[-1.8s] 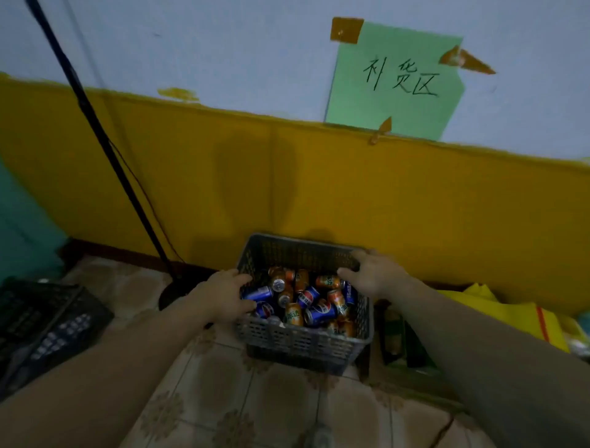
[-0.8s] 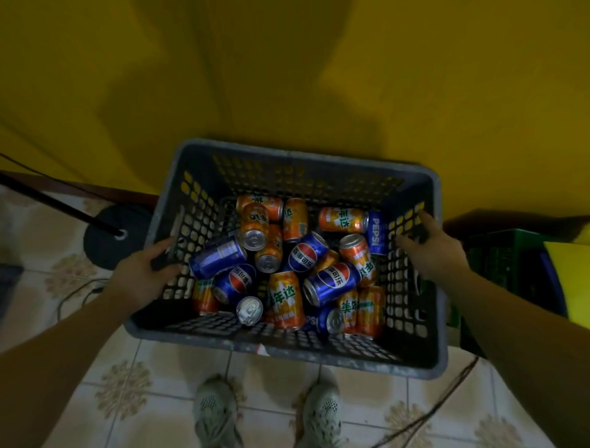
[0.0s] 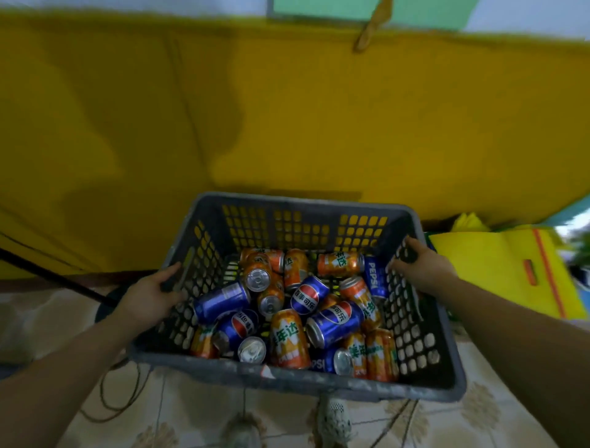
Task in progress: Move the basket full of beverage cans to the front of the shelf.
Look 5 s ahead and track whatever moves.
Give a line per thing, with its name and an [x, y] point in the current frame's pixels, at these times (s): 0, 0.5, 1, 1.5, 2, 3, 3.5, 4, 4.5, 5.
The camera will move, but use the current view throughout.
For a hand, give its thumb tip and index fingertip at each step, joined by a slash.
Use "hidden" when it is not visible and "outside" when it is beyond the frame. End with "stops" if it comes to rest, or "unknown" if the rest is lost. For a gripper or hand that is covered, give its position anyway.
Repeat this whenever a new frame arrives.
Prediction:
dark gray plastic basket: [301, 296] [492, 417] outside hidden hidden hidden hidden hidden hidden hidden
left hand: [185, 291]/[177, 261] [314, 275]/[325, 218] outside outside outside unknown
right hand: [390, 259]/[410, 235] outside unknown

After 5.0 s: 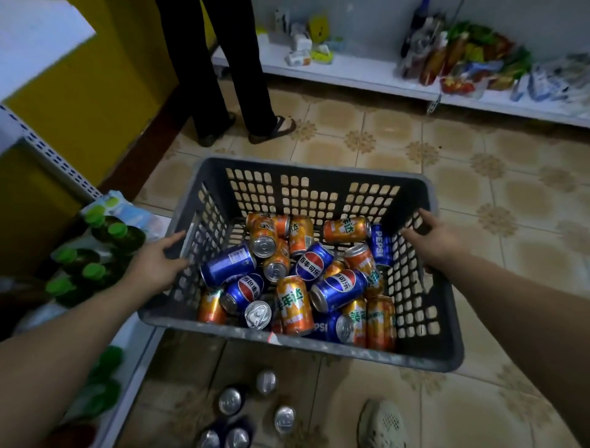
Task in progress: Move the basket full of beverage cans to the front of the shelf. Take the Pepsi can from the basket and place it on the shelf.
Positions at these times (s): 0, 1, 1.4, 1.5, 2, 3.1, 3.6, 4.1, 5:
dark gray plastic basket: [304, 263] [283, 304] stops
blue Pepsi can: [338, 290] [338, 290] [316, 332] [315, 329] [233, 270] hidden hidden hidden hidden
left hand: [188, 260]/[182, 229] [220, 307]/[208, 281] [291, 333]/[285, 313] [292, 335]/[284, 313] [199, 340]/[177, 290] unknown
right hand: [402, 228]/[421, 208] [347, 294]/[357, 267] [311, 304]/[335, 311] [308, 307]/[329, 309] [190, 298]/[215, 246] unknown

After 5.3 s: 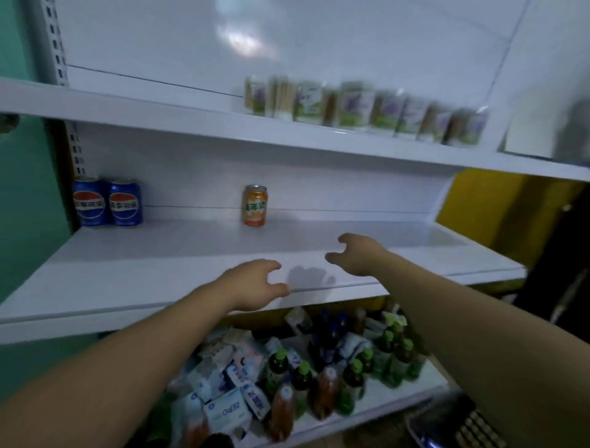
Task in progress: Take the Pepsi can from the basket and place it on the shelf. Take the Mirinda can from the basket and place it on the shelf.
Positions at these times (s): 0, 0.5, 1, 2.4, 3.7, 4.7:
orange Mirinda can: outside outside outside [517, 372] [284, 228] [279, 206]
left hand: [292, 285]/[279, 260] outside/[507, 409] outside [512, 402]/[502, 370] [250, 275]/[238, 256] [256, 266]/[240, 253]
right hand: [325, 251]/[340, 233] [580, 399]/outside outside [515, 369]/[530, 361] [280, 223]/[295, 206] [276, 212]/[282, 207]

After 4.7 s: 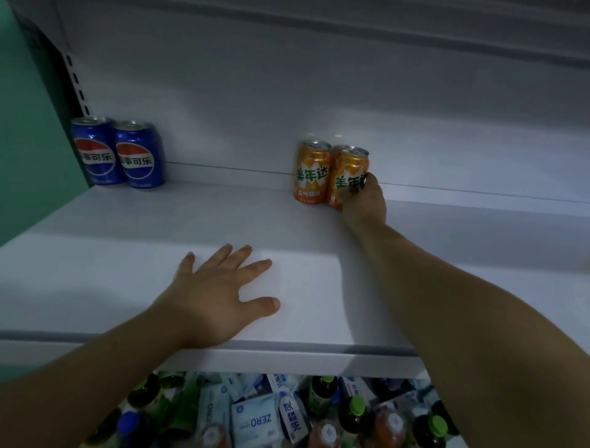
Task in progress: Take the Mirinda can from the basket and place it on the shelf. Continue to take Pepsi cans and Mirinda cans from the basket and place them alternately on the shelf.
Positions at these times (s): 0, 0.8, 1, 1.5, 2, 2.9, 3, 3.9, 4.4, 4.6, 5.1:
blue Pepsi can: outside outside outside outside outside outside outside hidden [229, 316] [176, 258] [165, 182]
left hand: [285, 296]/[274, 253] [410, 359]/[383, 288] outside unknown
right hand: [344, 186]/[355, 179] [577, 280]/outside outside unknown

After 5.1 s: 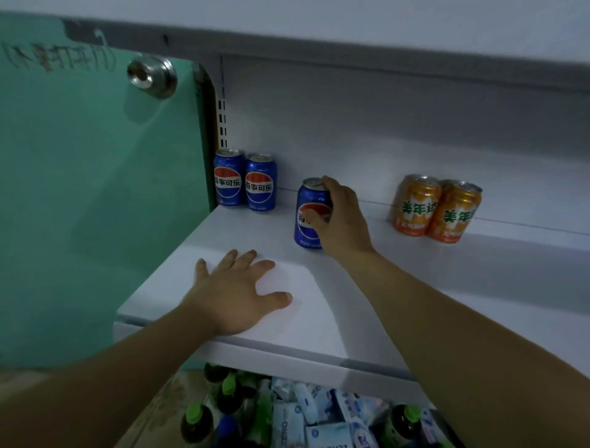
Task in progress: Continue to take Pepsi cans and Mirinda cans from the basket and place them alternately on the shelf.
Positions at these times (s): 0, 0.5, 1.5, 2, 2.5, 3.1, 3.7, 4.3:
blue Pepsi can: [314, 213] [293, 190] [286, 186] stops
left hand: [289, 291]/[273, 255] [289, 293]/[272, 256] [476, 365]/[443, 313] unknown
right hand: [306, 212]/[322, 177] [288, 201]/[305, 158] outside unknown

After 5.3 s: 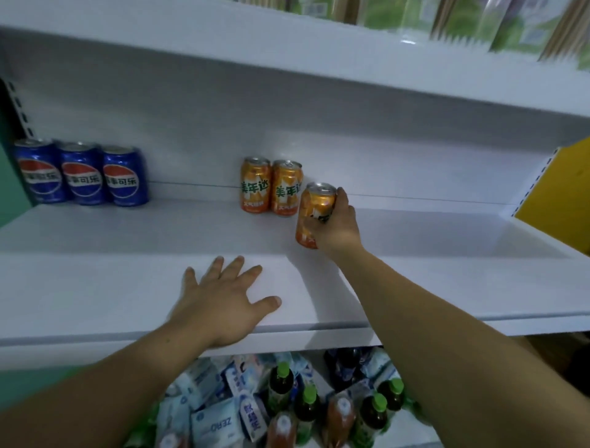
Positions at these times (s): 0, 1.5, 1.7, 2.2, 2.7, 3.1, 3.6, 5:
orange Mirinda can: [315, 215] [314, 186] [315, 192] stops
blue Pepsi can: outside outside outside outside outside outside outside [573, 406]
left hand: [277, 293]/[259, 258] [276, 294]/[258, 259] [277, 293]/[259, 260] outside/[567, 413] outside outside outside [541, 442]/[534, 371]
right hand: [304, 214]/[332, 189] [287, 204]/[333, 190] [319, 229]/[352, 210] outside outside outside outside [556, 339]/[571, 325]

